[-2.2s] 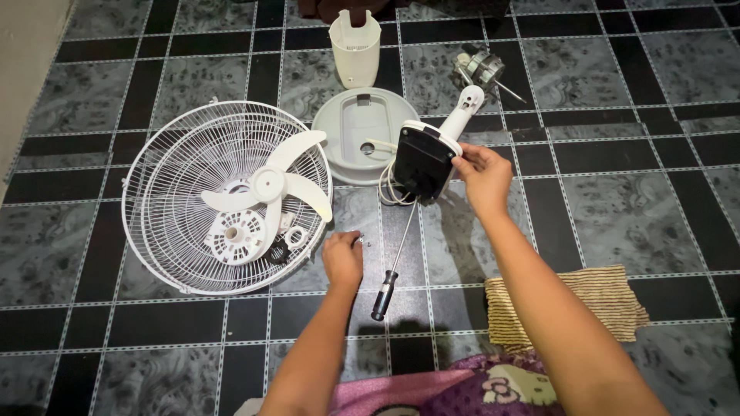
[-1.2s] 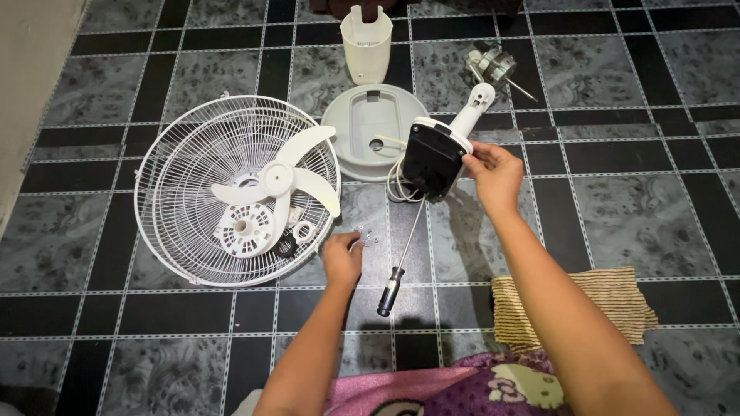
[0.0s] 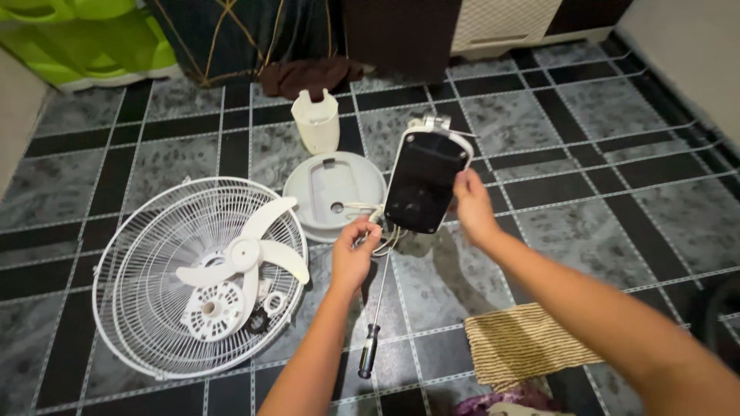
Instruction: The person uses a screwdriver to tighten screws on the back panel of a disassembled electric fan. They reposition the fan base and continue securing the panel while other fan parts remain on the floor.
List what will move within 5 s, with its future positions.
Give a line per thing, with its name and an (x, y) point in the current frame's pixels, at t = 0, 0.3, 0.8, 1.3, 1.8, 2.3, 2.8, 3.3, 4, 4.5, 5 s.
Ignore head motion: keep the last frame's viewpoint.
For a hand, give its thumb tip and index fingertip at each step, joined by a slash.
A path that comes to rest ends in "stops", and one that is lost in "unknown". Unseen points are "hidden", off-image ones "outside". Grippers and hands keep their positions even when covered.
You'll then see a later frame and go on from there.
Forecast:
white fan housing with black back panel: (425, 179) (444, 177) (472, 173) (465, 179) (461, 179) (459, 181) (459, 183) (454, 183) (449, 172) stops
small silver screw: (372, 230) (408, 204) hidden hidden hidden hidden hidden hidden (441, 183) stops
left hand: (377, 233)/(376, 229) (404, 208)/(405, 205) (456, 197)/(451, 191) (451, 193)/(448, 188) (448, 187)/(445, 183) (449, 189)/(446, 185) (447, 191)/(436, 185) (446, 194)/(437, 185) (388, 225)/(377, 212) (383, 335)/(373, 324) (382, 343)/(373, 337)
right hand: (458, 175)/(449, 178) (483, 159)/(467, 168) (521, 154)/(494, 166) (510, 158)/(484, 165) (505, 160)/(481, 172) (505, 160)/(480, 171) (502, 163)/(477, 171) (500, 163)/(476, 171) (498, 156)/(475, 166) (496, 158)/(473, 168) (492, 159)/(468, 165)

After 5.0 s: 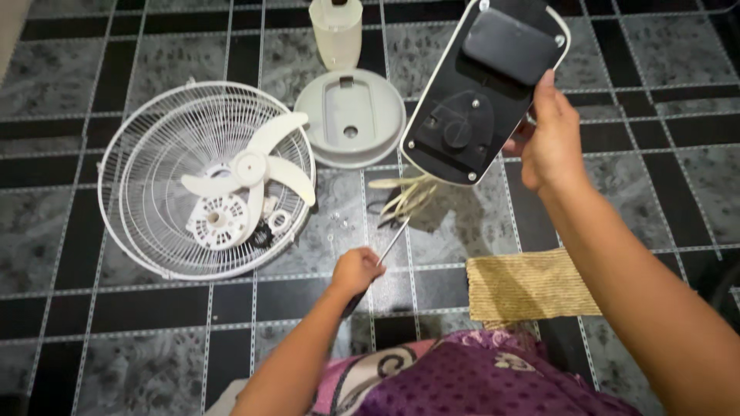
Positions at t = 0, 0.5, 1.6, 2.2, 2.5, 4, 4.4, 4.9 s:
white fan housing with black back panel: (483, 89) (503, 79) (505, 69) (508, 65) (504, 67) (499, 62) stops
black-handled screwdriver: (377, 263) (389, 232) hidden (414, 123) (376, 92) outside outside outside
small silver screw: (475, 103) (499, 88) (498, 72) (505, 68) (501, 70) (609, 49) (604, 49) (601, 47)
left hand: (384, 271)/(375, 265) (386, 244)/(388, 230) (400, 71)/(466, 19) (401, 171)/(392, 125) (387, 119)/(393, 131) (541, 22)/outside (529, 16)/outside (556, 23)/outside
right hand: (552, 73)/(516, 81) (579, 55)/(541, 73) (583, 44)/(543, 61) (588, 37)/(546, 54) (584, 40)/(544, 57) (575, 33)/(539, 56) stops

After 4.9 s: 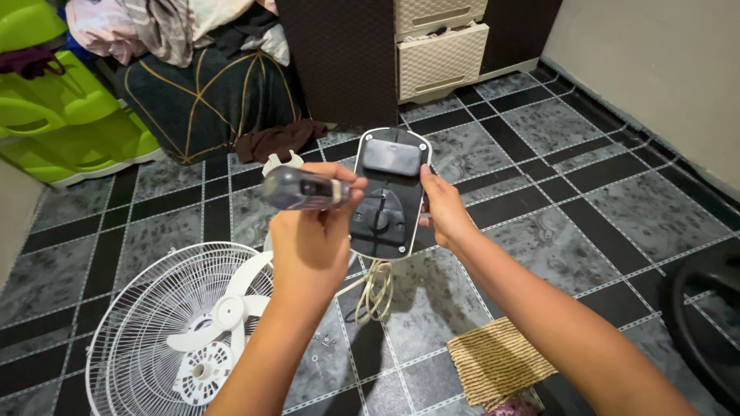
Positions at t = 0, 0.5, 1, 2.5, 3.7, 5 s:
white fan housing with black back panel: (387, 194) (389, 193) (383, 195) (386, 192) (371, 199) (382, 186)
black-handled screwdriver: (333, 193) (347, 193) (318, 202) (323, 176) (313, 165) (339, 168)
left hand: (357, 191)/(348, 180) (372, 190)/(359, 182) (343, 199)/(326, 182) (345, 180)/(328, 157) (336, 166)/(282, 126) (375, 193)/(367, 150)
right hand: (424, 167)/(412, 184) (426, 169)/(412, 185) (421, 171)/(407, 187) (425, 174)/(408, 186) (406, 178)/(393, 189) (415, 166)/(400, 179)

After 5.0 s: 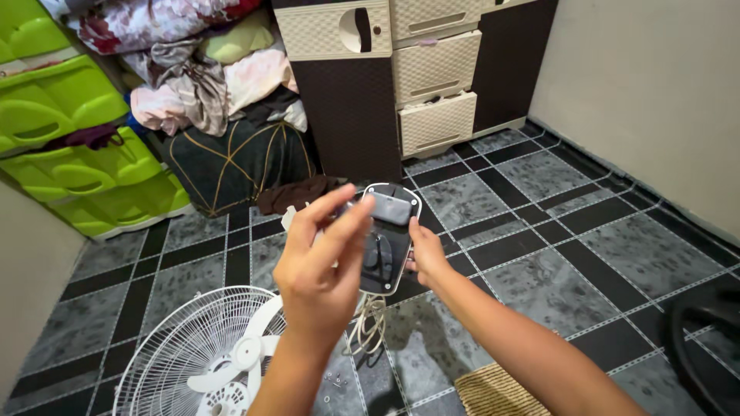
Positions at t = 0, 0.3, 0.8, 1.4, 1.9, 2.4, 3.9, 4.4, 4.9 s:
white fan housing with black back panel: (386, 237) (385, 237) (384, 240) (385, 240) (386, 243) (387, 242) (362, 255) (369, 254) (370, 255)
black-handled screwdriver: (345, 215) (351, 231) (343, 222) (346, 240) (346, 239) (335, 237) (325, 267) (310, 278) (306, 273)
left hand: (368, 231)/(362, 203) (366, 238)/(355, 206) (350, 229)/(342, 200) (372, 240)/(346, 206) (352, 243)/(343, 211) (344, 243)/(336, 206) (310, 284)/(302, 279) (291, 300)/(277, 287) (296, 286)/(285, 281)
right hand: (414, 219)/(402, 230) (416, 220)/(403, 231) (412, 221)/(401, 232) (413, 224)/(401, 237) (414, 225)/(401, 236) (415, 225)/(402, 235) (385, 234)/(383, 245) (394, 231)/(389, 244) (394, 234)/(392, 245)

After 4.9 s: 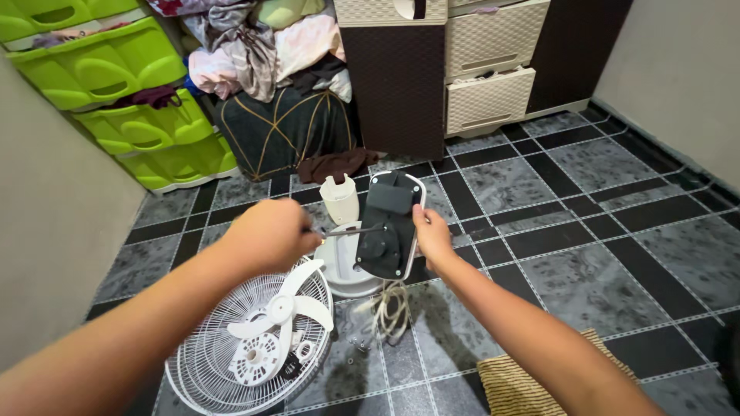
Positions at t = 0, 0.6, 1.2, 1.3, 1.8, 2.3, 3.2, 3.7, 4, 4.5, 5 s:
white fan housing with black back panel: (390, 225) (389, 224) (391, 227) (390, 224) (385, 232) (391, 226) (393, 229) (396, 224) (406, 222) (409, 228) (401, 227)
black-handled screwdriver: (321, 235) (319, 244) (319, 244) (331, 241) (317, 241) (327, 242) (332, 249) (332, 247) (286, 265) (338, 329) (356, 367)
small silver screw: (385, 226) (383, 226) (386, 230) (383, 227) (380, 235) (385, 229) (390, 233) (390, 228) (403, 224) (406, 232) (398, 236)
left hand: (311, 246)/(302, 240) (307, 258)/(306, 246) (310, 256)/(310, 244) (305, 269)/(325, 238) (308, 255)/(308, 242) (328, 241)/(318, 239) (325, 262)/(312, 262) (307, 268)/(312, 254) (290, 280)/(280, 260) (338, 340)/(331, 332) (362, 377)/(352, 370)
right hand: (416, 206)/(413, 217) (416, 205)/(411, 216) (419, 206)/(414, 215) (418, 207)/(413, 217) (410, 212)/(409, 219) (417, 207)/(413, 217) (421, 209)/(415, 221) (424, 205)/(417, 217) (437, 204)/(427, 213) (439, 211)/(429, 222) (428, 211)/(421, 222)

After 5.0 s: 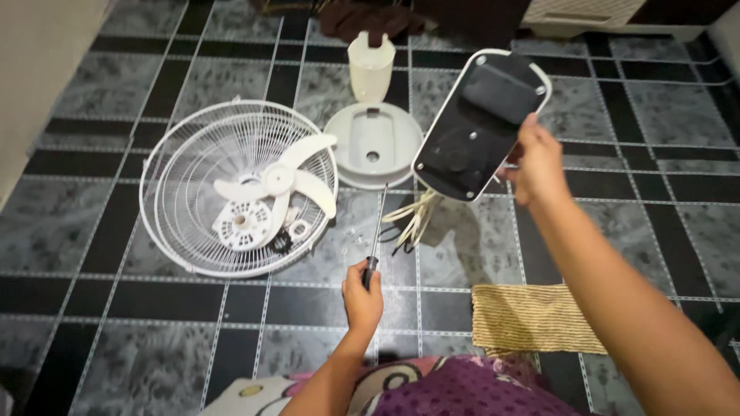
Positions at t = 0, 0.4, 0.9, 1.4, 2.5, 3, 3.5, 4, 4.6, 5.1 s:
white fan housing with black back panel: (481, 125) (478, 123) (471, 121) (477, 121) (475, 127) (469, 129) (473, 128) (480, 122) (498, 130) (495, 130)
small silver screw: (473, 135) (471, 135) (463, 135) (468, 135) (462, 138) (459, 140) (462, 137) (471, 133) (486, 140) (486, 140)
small silver screw: hidden hidden hidden hidden (429, 152) (428, 159) (433, 154) (439, 147) (453, 151) (449, 152)
left hand: (376, 274)/(367, 264) (380, 279)/(363, 263) (344, 240)/(345, 228) (347, 234)/(350, 228) (424, 156)/(420, 152) (424, 156)/(420, 156) (424, 153)/(423, 152) (434, 151)/(431, 147) (448, 155)/(442, 146) (409, 176)/(409, 172)
right hand: (531, 114)/(510, 125) (528, 111)/(505, 126) (519, 111)/(497, 123) (526, 111)/(504, 127) (519, 114)/(500, 128) (514, 115)/(495, 127) (519, 114)/(499, 126) (532, 115)/(506, 126) (533, 137)/(501, 138) (533, 137)/(505, 140)

